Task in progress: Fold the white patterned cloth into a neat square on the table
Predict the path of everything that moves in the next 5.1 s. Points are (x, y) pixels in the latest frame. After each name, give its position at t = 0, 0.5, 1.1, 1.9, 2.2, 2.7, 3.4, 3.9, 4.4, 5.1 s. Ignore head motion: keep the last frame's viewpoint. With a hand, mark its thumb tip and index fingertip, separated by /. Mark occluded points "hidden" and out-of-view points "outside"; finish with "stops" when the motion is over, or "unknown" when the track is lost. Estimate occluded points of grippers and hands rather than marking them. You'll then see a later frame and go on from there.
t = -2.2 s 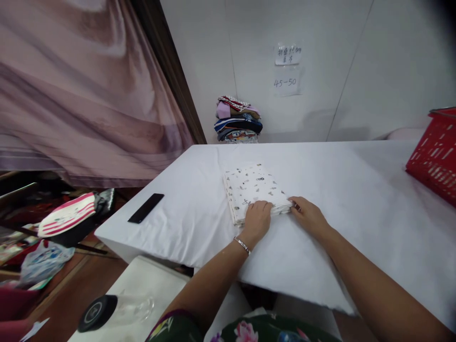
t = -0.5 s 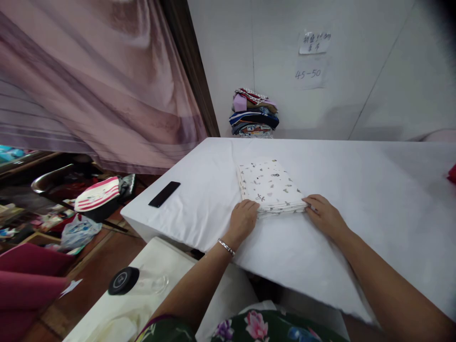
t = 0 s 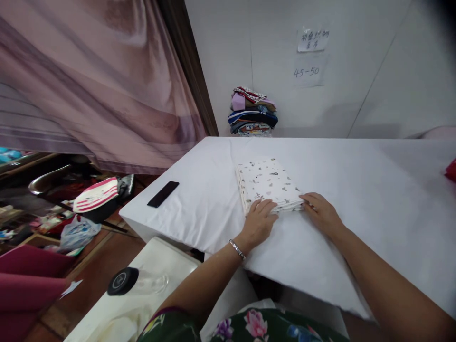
left hand: (272, 217)/(278, 218) (268, 208)/(274, 209) (278, 209)/(280, 210) (283, 208)/(285, 209) (284, 209)/(285, 210) (283, 209)/(284, 211) (282, 209)/(285, 210) (283, 209)/(285, 209) (282, 210)/(288, 202) (270, 212)/(274, 205)
right hand: (305, 204)/(298, 198) (306, 203)/(298, 197) (307, 203)/(299, 197) (303, 205)/(298, 195) (304, 203)/(298, 197) (302, 205)/(296, 193) (303, 208)/(297, 205) (295, 208)/(290, 205) (296, 208)/(291, 206) (297, 210)/(292, 210)

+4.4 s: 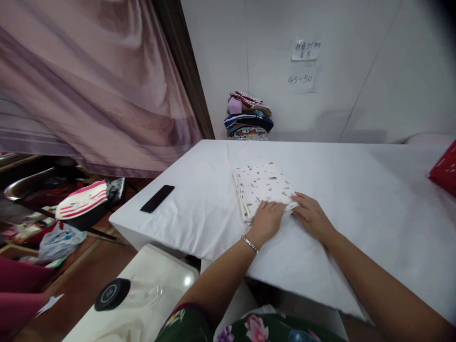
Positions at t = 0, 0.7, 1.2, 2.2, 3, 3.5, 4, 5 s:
left hand: (281, 213)/(287, 205) (269, 216)/(273, 208) (251, 216)/(259, 210) (248, 211)/(243, 213) (243, 215)/(242, 216) (243, 215)/(242, 216) (244, 216)/(243, 216) (245, 217)/(245, 218)
right hand: (295, 211)/(290, 210) (295, 213)/(290, 213) (295, 216)/(290, 216) (294, 220)/(287, 210) (288, 211)/(282, 206) (236, 186)/(237, 178) (229, 187)/(234, 176) unknown

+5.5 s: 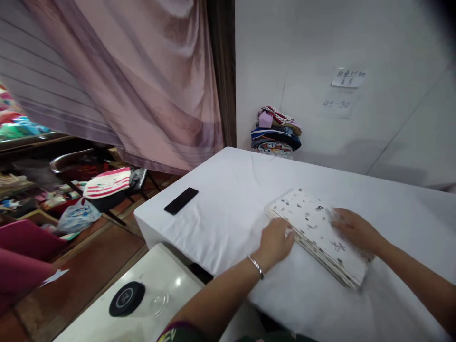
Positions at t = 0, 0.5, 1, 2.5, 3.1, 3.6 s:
left hand: (294, 235)/(295, 232) (278, 214)/(281, 213) (273, 212)/(273, 206) (277, 221)/(274, 215) (277, 222)/(274, 215) (281, 224)/(270, 215)
right hand: (334, 221)/(332, 210) (313, 263)/(310, 239) (345, 271)/(324, 250) (359, 230)/(364, 237) (356, 230)/(358, 237) unknown

